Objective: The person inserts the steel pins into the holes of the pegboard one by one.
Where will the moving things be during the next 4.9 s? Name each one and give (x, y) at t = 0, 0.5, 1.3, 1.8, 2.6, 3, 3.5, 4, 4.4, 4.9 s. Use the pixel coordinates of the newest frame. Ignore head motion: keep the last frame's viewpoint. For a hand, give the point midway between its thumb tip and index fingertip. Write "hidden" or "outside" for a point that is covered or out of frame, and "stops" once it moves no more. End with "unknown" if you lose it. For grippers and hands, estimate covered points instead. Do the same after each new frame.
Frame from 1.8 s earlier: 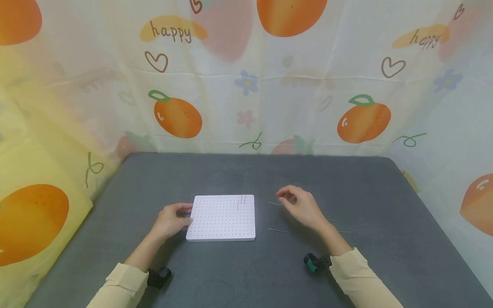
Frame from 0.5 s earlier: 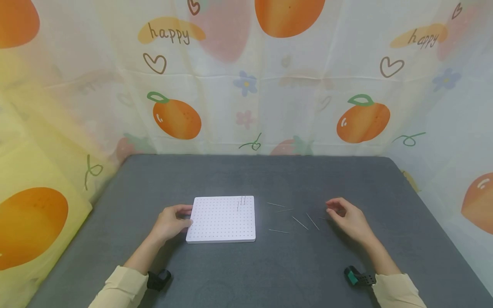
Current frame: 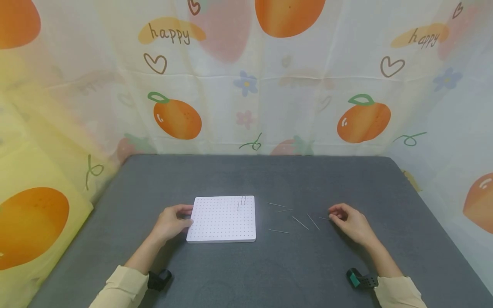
thin steel pin: (327, 218) (327, 218) (327, 219) (327, 219) (325, 211) (321, 204) (313, 201) (299, 201) (288, 203) (273, 201)
right hand: (325, 212) (324, 217) (324, 219) (324, 219) (322, 210) (318, 205) (309, 202) (296, 201) (284, 201) (270, 201)

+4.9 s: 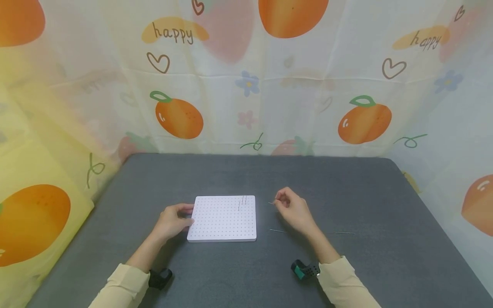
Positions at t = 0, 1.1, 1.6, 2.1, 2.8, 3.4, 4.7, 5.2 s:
thin steel pin: (274, 201) (251, 202) (247, 201) stops
right hand: (271, 200) (248, 201) (245, 201) (244, 202) (244, 203) (254, 204) (302, 206) (328, 213)

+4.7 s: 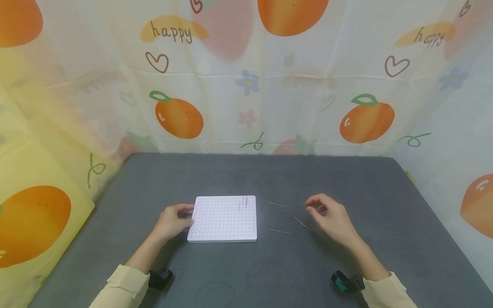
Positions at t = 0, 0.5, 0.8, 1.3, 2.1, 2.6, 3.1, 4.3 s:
right hand: (302, 207) (329, 214) (338, 220) (341, 227) (341, 230) (340, 232) (340, 233) (339, 224)

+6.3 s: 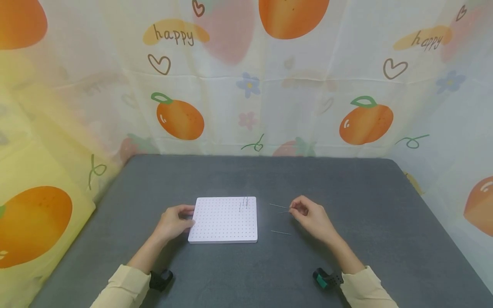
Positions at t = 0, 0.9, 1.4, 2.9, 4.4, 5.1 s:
thin steel pin: (290, 210) (263, 207) (253, 207) (243, 209) stops
right hand: (286, 209) (260, 205) (251, 206) (240, 209) (271, 200) (304, 205)

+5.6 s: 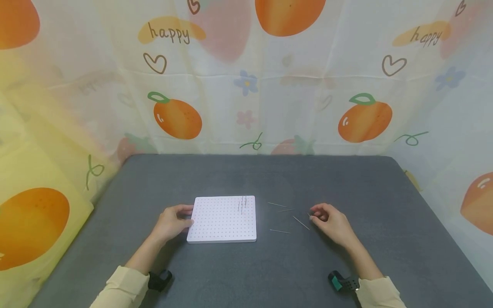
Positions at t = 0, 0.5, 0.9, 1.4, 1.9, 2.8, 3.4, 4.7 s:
thin steel pin: (313, 222) (313, 222) (312, 218) (312, 217) (311, 216) (311, 218) (311, 214) (290, 204)
right hand: (306, 214) (306, 217) (306, 218) (308, 217) (307, 217) (308, 218) (307, 214) (287, 203)

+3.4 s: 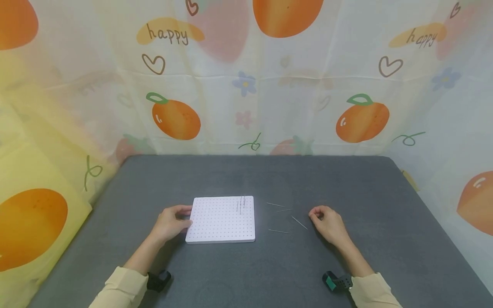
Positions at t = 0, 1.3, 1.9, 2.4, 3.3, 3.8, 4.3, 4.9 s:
thin steel pin: (309, 214) (288, 203) (269, 202) (258, 203) (248, 204) (246, 205) (245, 207) (245, 209)
right hand: (306, 214) (285, 202) (266, 200) (255, 201) (244, 202) (243, 202) (243, 204) (246, 206)

